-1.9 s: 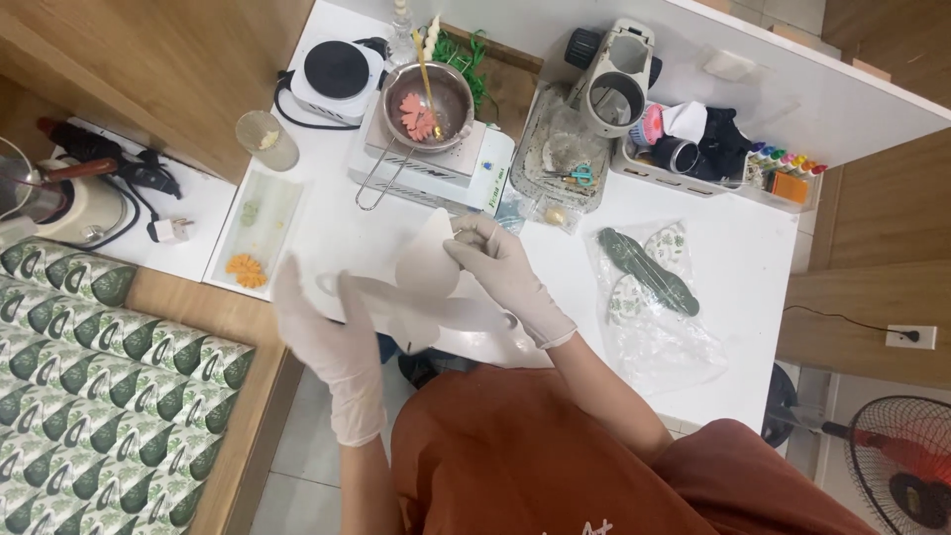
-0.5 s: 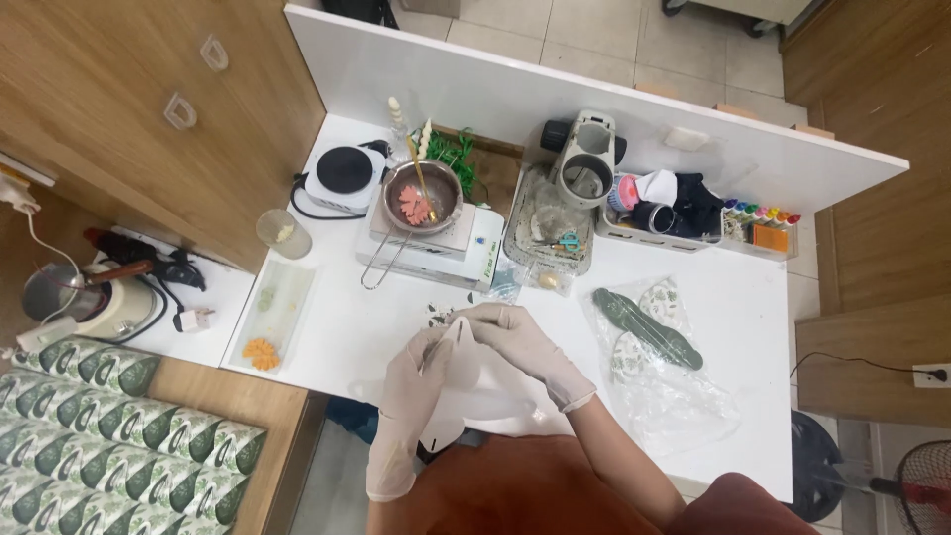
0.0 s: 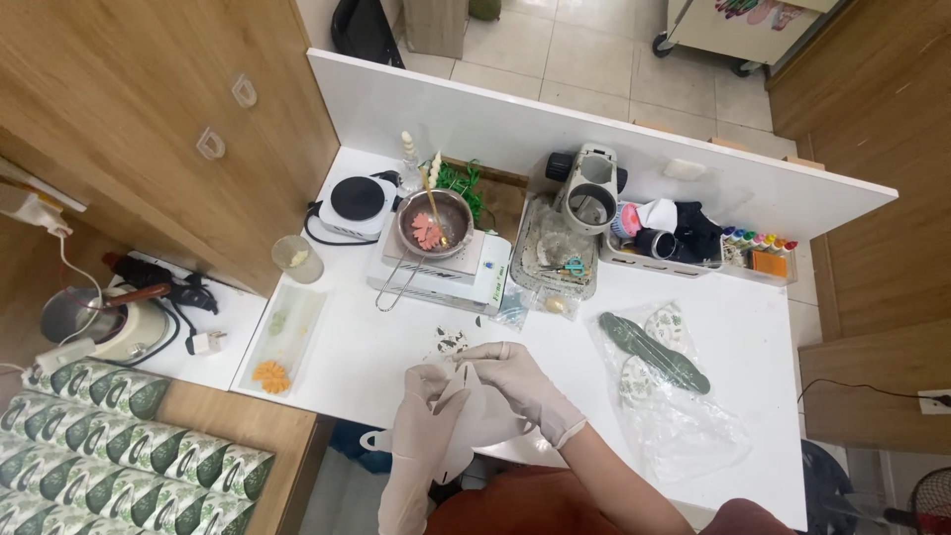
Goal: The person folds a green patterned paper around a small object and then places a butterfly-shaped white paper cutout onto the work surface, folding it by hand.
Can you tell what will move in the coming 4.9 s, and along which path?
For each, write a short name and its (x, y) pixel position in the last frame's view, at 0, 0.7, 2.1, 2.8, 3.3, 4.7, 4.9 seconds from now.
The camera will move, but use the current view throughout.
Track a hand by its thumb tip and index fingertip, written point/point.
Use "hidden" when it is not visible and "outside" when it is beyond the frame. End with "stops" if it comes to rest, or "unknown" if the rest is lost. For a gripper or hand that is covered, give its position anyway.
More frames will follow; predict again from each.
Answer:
butterfly-shaped paper cutout, white with a green patterned side: (464, 424) (380, 421) (461, 345) (443, 344) (469, 368) (485, 356) (488, 375)
left hand: (463, 394)/(441, 375) (338, 406)/(331, 394) (468, 355)/(423, 311) (415, 356)/(407, 322) (481, 381)/(440, 323) (489, 346)/(471, 313) (491, 339)/(485, 339)
right hand: (469, 369)/(457, 362) (467, 320)/(466, 317) (479, 373)/(463, 322) (507, 301)/(471, 301) (492, 322)/(466, 323) (506, 332)/(496, 305) (508, 334)/(493, 311)

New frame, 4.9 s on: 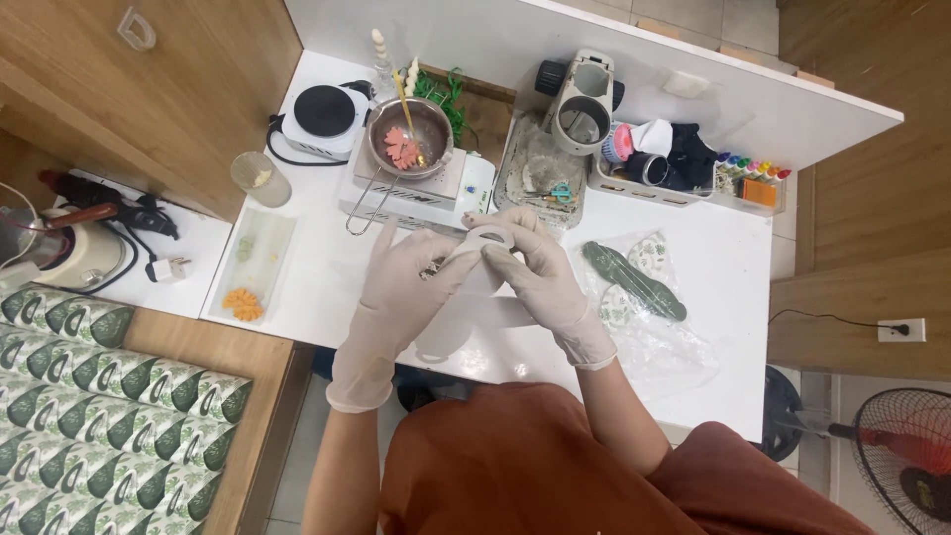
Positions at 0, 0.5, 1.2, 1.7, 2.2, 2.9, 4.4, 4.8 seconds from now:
butterfly-shaped paper cutout, white with a green patterned side: (464, 294) (465, 321) (445, 289) (422, 264) (463, 225) (471, 315) (462, 306) (495, 321)
left hand: (468, 256)/(461, 257) (474, 257)/(482, 254) (434, 240)/(440, 234) (334, 229)/(310, 206) (385, 250)/(331, 232) (466, 259)/(469, 261) (414, 265)/(398, 229) (453, 298)/(433, 272)
right hand: (487, 252)/(471, 227) (487, 270)/(474, 240) (553, 188)/(498, 193) (497, 284)/(488, 222) (510, 248)/(509, 221) (490, 264)/(474, 239) (520, 275)/(521, 246) (540, 287)/(532, 285)

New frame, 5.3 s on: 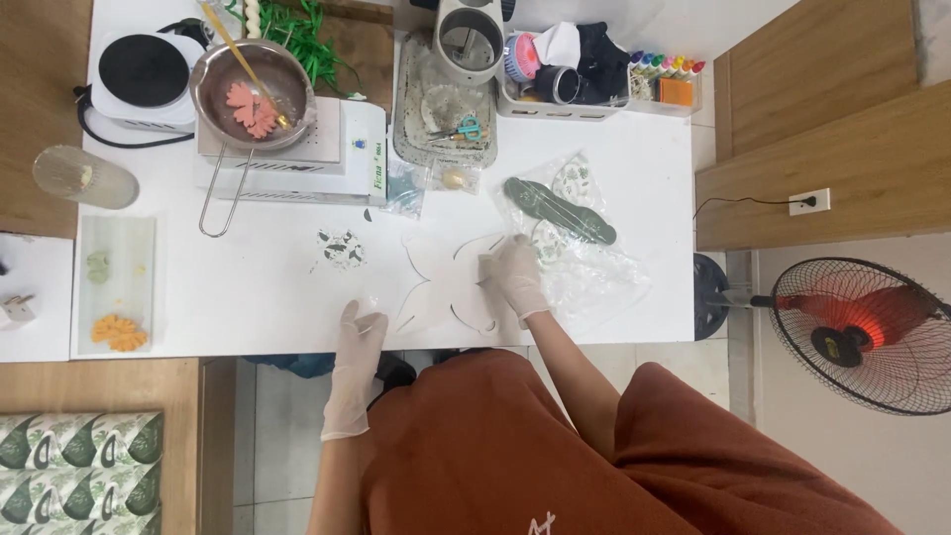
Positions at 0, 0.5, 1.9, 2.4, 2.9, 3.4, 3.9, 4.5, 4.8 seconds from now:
butterfly-shaped paper cutout, white with a green patterned side: (443, 285) (440, 280) (412, 294) (420, 292) (425, 297) (406, 307) (418, 309) (428, 310) (433, 307)
small yellowish item in clear wrapper: (453, 178) (446, 175) (444, 270) (458, 319) (441, 290) (417, 292) stops
left hand: (379, 321)/(351, 306) (357, 344)/(333, 332) (402, 313)/(387, 302) (399, 257)/(377, 240) (377, 295)/(376, 297) (372, 311)/(371, 313) (409, 309)/(379, 300) (424, 297)/(381, 298) (421, 299)/(380, 292)
right hand: (483, 256)/(504, 243) (438, 176)/(481, 167) (444, 279)/(454, 259) (457, 323)/(476, 311) (438, 297)/(457, 286) (411, 301)/(430, 280) (419, 302)/(442, 296) (430, 300)/(438, 296) (465, 280)/(477, 270)

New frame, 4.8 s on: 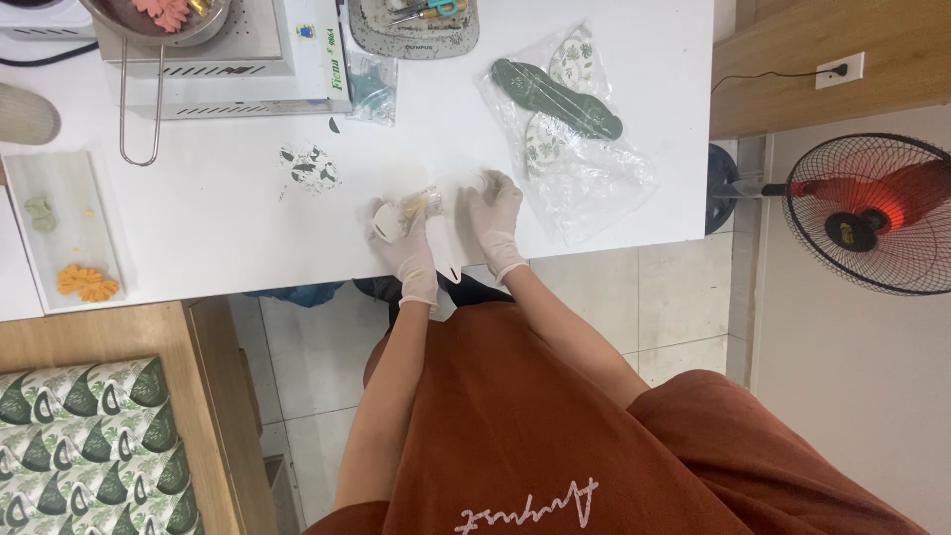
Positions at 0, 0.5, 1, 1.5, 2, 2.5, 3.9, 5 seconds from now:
butterfly-shaped paper cutout, white with a green patterned side: (437, 220) (435, 218) (424, 218) (423, 215) (423, 211) (419, 211) (436, 206) (429, 210)
left hand: (422, 212)/(374, 206) (420, 213)/(399, 188) (417, 219)/(407, 185) (433, 220)/(419, 171) (427, 222)/(416, 176) (418, 215)/(409, 215) (430, 211)/(425, 213) (427, 213)/(423, 218)
right hand: (470, 187)/(481, 174) (460, 191)/(464, 182) (431, 213)/(433, 191) (439, 206)/(431, 190) (433, 210)/(428, 191) (431, 210)/(424, 198) (438, 211)/(438, 201) (429, 215)/(424, 203)

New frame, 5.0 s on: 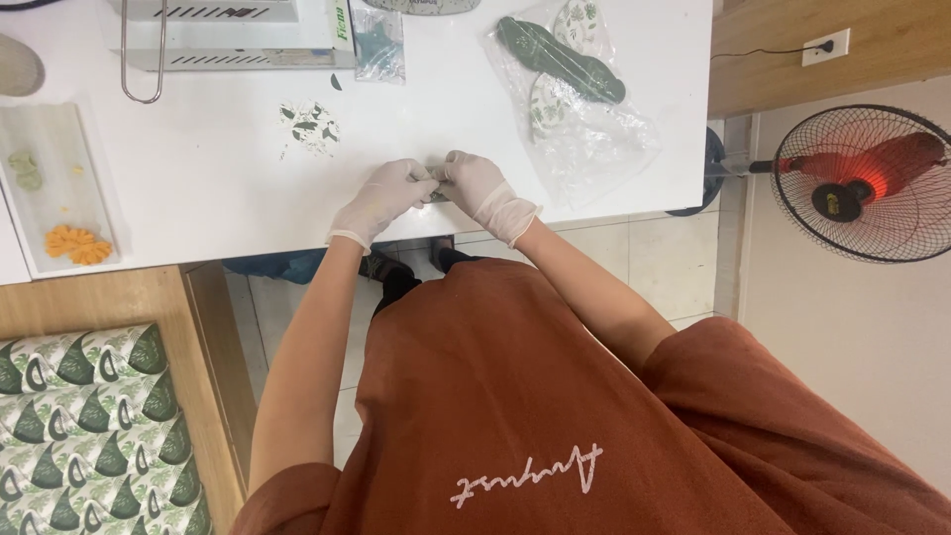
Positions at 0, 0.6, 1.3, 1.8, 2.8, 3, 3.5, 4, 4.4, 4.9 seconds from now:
butterfly-shaped paper cutout, white with a green patterned side: (435, 184) (424, 184) (424, 183) (427, 185) (400, 211) (398, 204) (418, 174) (401, 191) (401, 173) (408, 149)
left hand: (434, 187)/(429, 193) (408, 166)/(387, 162) (387, 195)/(351, 187) (370, 198)/(341, 179) (361, 234)/(360, 237) (354, 233)/(356, 228) (350, 224)/(329, 206) (353, 210)/(323, 206) (358, 198)/(334, 176) (370, 188)/(337, 165)
right hand: (435, 189)/(429, 177) (438, 189)/(442, 184) (443, 185)/(443, 181) (442, 187)/(443, 184) (430, 213)/(427, 209) (430, 209)/(429, 202) (448, 191)/(448, 185) (434, 190)/(428, 183) (429, 169)/(424, 160) (436, 139)/(430, 130)

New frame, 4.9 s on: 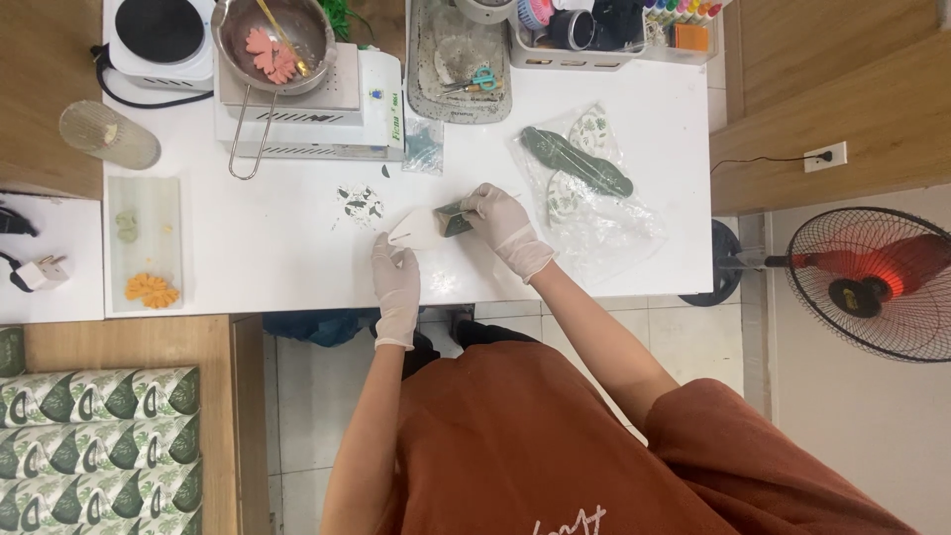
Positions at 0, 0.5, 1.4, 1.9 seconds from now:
left hand: (407, 253)/(383, 234) (408, 255)/(377, 241) (380, 206)/(394, 194) (428, 203)/(425, 195)
right hand: (466, 216)/(462, 209) (470, 220)/(465, 180) (401, 320)/(411, 284) (431, 250)/(431, 260)

